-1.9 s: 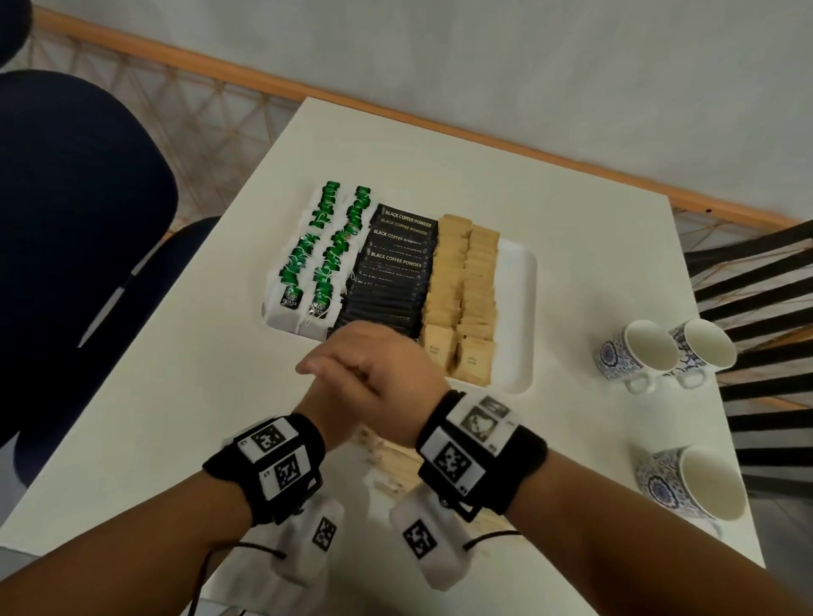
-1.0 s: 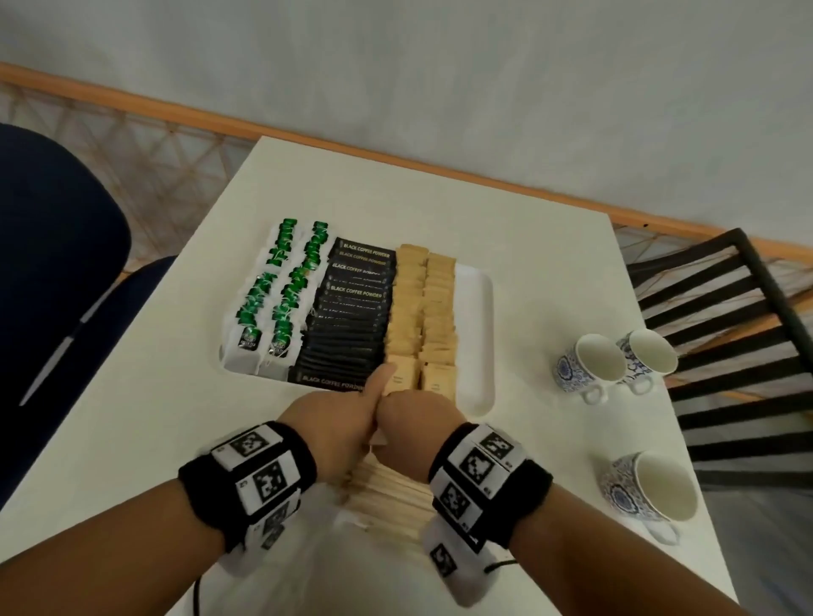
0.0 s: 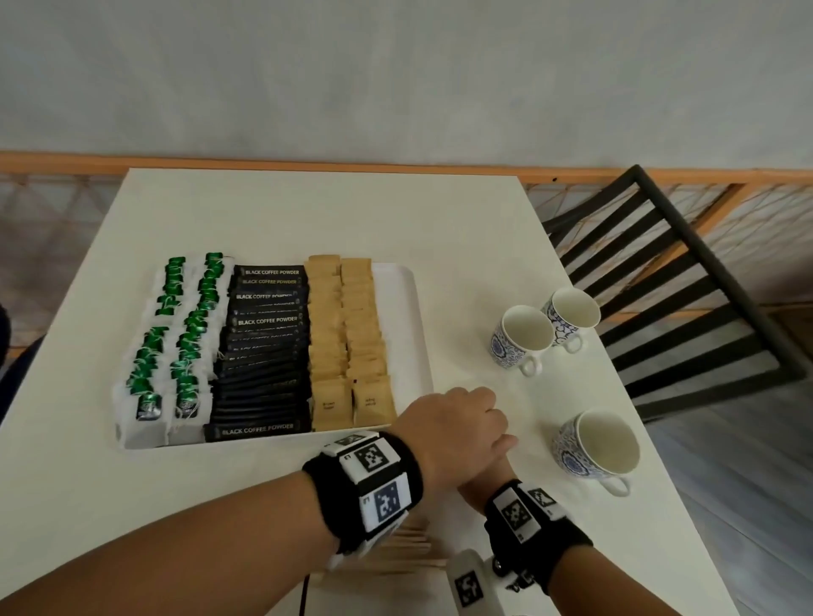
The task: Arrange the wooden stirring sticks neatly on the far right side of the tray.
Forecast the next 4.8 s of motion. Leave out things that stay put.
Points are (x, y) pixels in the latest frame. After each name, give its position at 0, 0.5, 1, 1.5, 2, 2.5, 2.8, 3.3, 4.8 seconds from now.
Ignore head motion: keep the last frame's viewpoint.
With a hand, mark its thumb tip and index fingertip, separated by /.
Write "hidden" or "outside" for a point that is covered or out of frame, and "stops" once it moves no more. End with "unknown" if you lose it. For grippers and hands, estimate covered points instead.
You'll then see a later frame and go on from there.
bundle of wooden stirring sticks: hidden (401, 347) (394, 288) (398, 288) (397, 300) stops
bundle of wooden stirring sticks: (394, 554) (394, 554) (394, 554) (394, 554) hidden hidden hidden hidden (388, 527)
left hand: (512, 430)/(493, 419) (408, 275)/(395, 309) (372, 249)/(379, 272) (381, 239)/(388, 273) (393, 234)/(401, 254) (390, 264)/(406, 262) (394, 265)/(410, 262) (395, 265)/(410, 266) (361, 585)/(391, 477)
right hand: (431, 450)/(437, 429) (388, 367)/(395, 349) (390, 310)/(405, 312) (395, 308)/(411, 303) (417, 348)/(401, 348) (414, 369)/(401, 359) (418, 354)/(402, 356) (416, 375)/(396, 369) outside/(376, 493)

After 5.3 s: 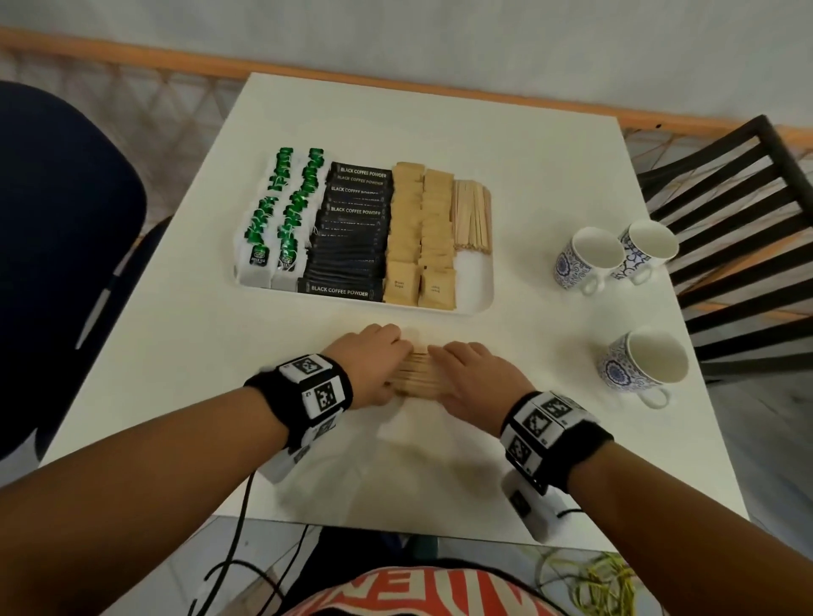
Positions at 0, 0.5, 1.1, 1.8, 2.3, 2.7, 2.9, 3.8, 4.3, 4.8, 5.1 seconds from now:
bundle of wooden stirring sticks: (418, 373) (426, 352) (426, 365) (433, 319) (401, 311) (373, 308) (377, 312) (381, 315) (399, 330) (400, 343) hidden
single wooden stirring stick: hidden hidden hidden (433, 349) (433, 349) (433, 367) (436, 365) (430, 322) hidden hidden hidden
left hand: (396, 389)/(407, 352) (394, 362)/(401, 336) (405, 368)/(405, 348) (416, 340)/(423, 331) (397, 370)/(383, 363) (400, 315)/(388, 323) (403, 322)/(391, 329) (405, 327)/(407, 317) (427, 340)/(431, 333) (418, 342)/(411, 324) (400, 349)/(423, 277)
right hand: (437, 394)/(428, 345) (441, 373)/(438, 348) (438, 376)/(434, 351) (447, 269)/(447, 284) (386, 281)/(369, 265) (446, 367)/(453, 367) (456, 366)/(461, 368) (429, 319)/(438, 326) (381, 277)/(371, 253) (371, 297)/(368, 297) (400, 365)/(415, 359)

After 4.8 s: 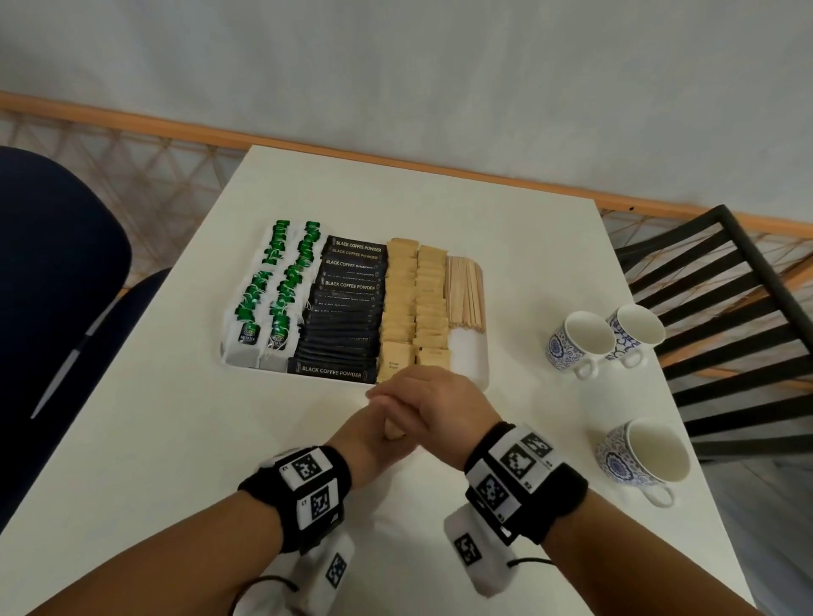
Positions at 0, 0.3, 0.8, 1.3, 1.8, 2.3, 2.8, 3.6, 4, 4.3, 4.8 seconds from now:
bundle of wooden stirring sticks: (394, 429) hidden hidden hidden hidden (480, 332) (478, 328) (472, 329) (470, 319) (469, 331) (470, 342)
left hand: (414, 433)/(406, 411) (395, 440)/(420, 363) (462, 389)/(445, 398) (479, 435)/(450, 449) (503, 365)/(474, 378) (524, 306)/(498, 304) (509, 278)/(489, 301) (491, 295)/(498, 295) (480, 280)/(488, 282) (454, 294)/(471, 283) (453, 301)/(474, 290)
right hand: (371, 398)/(365, 391) (396, 460)/(411, 451) (400, 433)/(391, 426) (413, 425)/(406, 441) (438, 365)/(432, 373) (450, 333)/(473, 346) (457, 340)/(458, 338) (452, 331)/(483, 303) (453, 332)/(481, 308) (467, 337)/(488, 310) (478, 352)/(487, 322)

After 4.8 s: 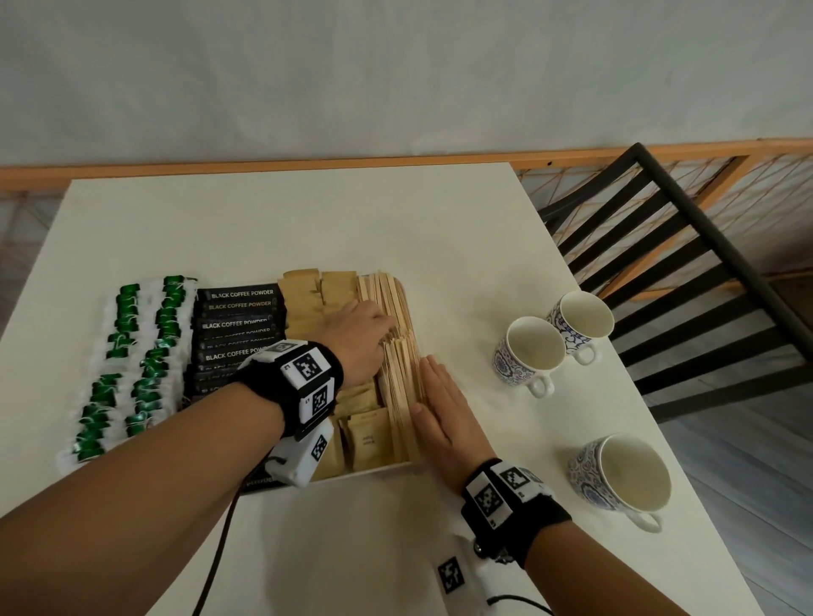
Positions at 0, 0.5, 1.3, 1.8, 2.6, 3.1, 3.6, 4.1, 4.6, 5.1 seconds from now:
bundle of wooden stirring sticks: (401, 395) (401, 395) (408, 422) stops
left hand: (374, 340)/(397, 315) (391, 332)/(416, 318) (425, 375)/(433, 351) (431, 396)/(448, 373) (432, 386)/(444, 371) (426, 388)/(442, 367) (428, 384)/(441, 368) (420, 363)/(443, 350) (354, 338)/(384, 322) (362, 346)/(387, 327)
right hand: (415, 404)/(420, 355) (413, 410)/(421, 357) (430, 398)/(428, 362) (423, 458)/(426, 431) (412, 450)/(419, 434) (429, 443)/(431, 441) (410, 477)/(414, 416) (439, 417)/(444, 380) (429, 365)/(421, 330) (429, 354)/(421, 326)

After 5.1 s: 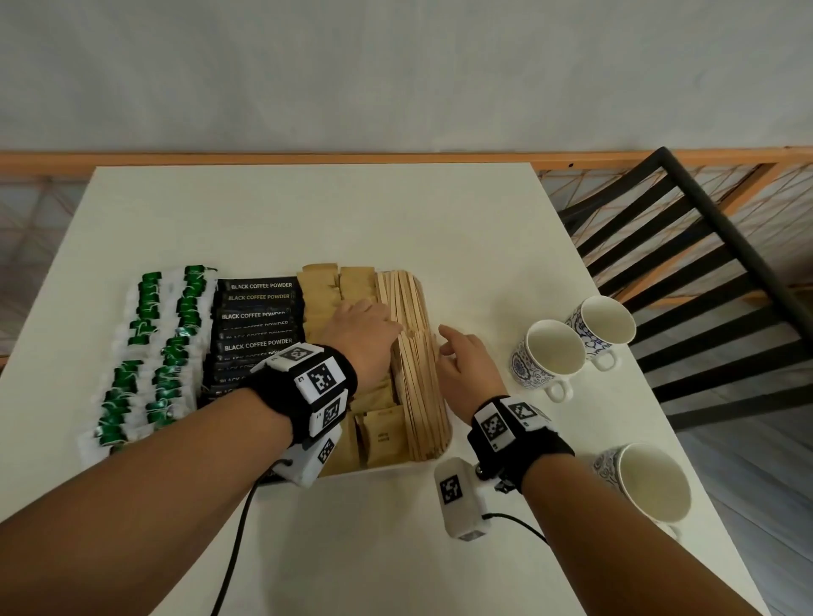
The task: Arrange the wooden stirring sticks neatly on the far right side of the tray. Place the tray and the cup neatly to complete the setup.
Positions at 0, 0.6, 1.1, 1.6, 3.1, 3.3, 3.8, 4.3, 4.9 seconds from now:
left hand: (380, 342)/(405, 325) (362, 329)/(386, 309) (78, 459)/(71, 417) (101, 513)/(98, 479) (105, 321)/(107, 314) (113, 299)/(116, 292) (116, 292)/(116, 287) (120, 343)/(108, 330) (438, 359)/(434, 335)
right hand: (446, 353)/(438, 325) (459, 386)/(451, 354) (472, 457)/(461, 427) (461, 454)/(448, 427) (389, 299)/(390, 294) (386, 285)/(390, 279) (385, 277)/(389, 270) (394, 317)/(402, 298) (572, 288)/(566, 256)

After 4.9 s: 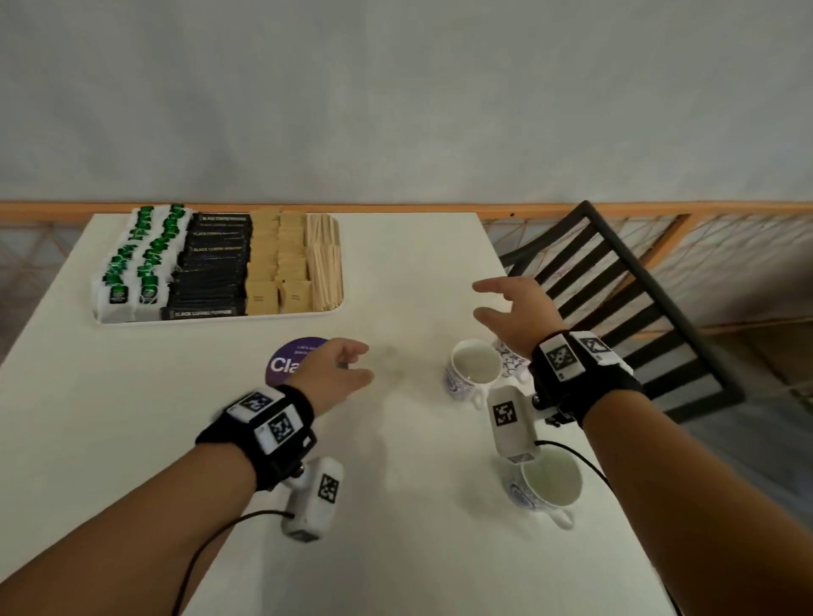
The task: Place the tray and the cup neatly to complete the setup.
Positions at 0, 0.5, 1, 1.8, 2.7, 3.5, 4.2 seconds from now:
blue medallion-patterned cup: (474, 370) (471, 368) (474, 364) (327, 328) (306, 282) (311, 259) (351, 251)
blue floral-patterned cup: (513, 362) (520, 348) (518, 347) (406, 304) (371, 264) (355, 215) (354, 208)
left hand: (371, 370)/(368, 350) (486, 403)/(454, 344) (497, 382)/(468, 343) (350, 337)/(324, 301) (326, 290)/(303, 261) (332, 265)/(309, 240) (371, 255)/(345, 234)
right hand: (476, 309)/(474, 284) (512, 378)/(534, 322) (507, 369)/(518, 324) (401, 325)/(408, 282) (392, 271)/(393, 279) (375, 221)/(375, 229) (377, 231)/(372, 245)

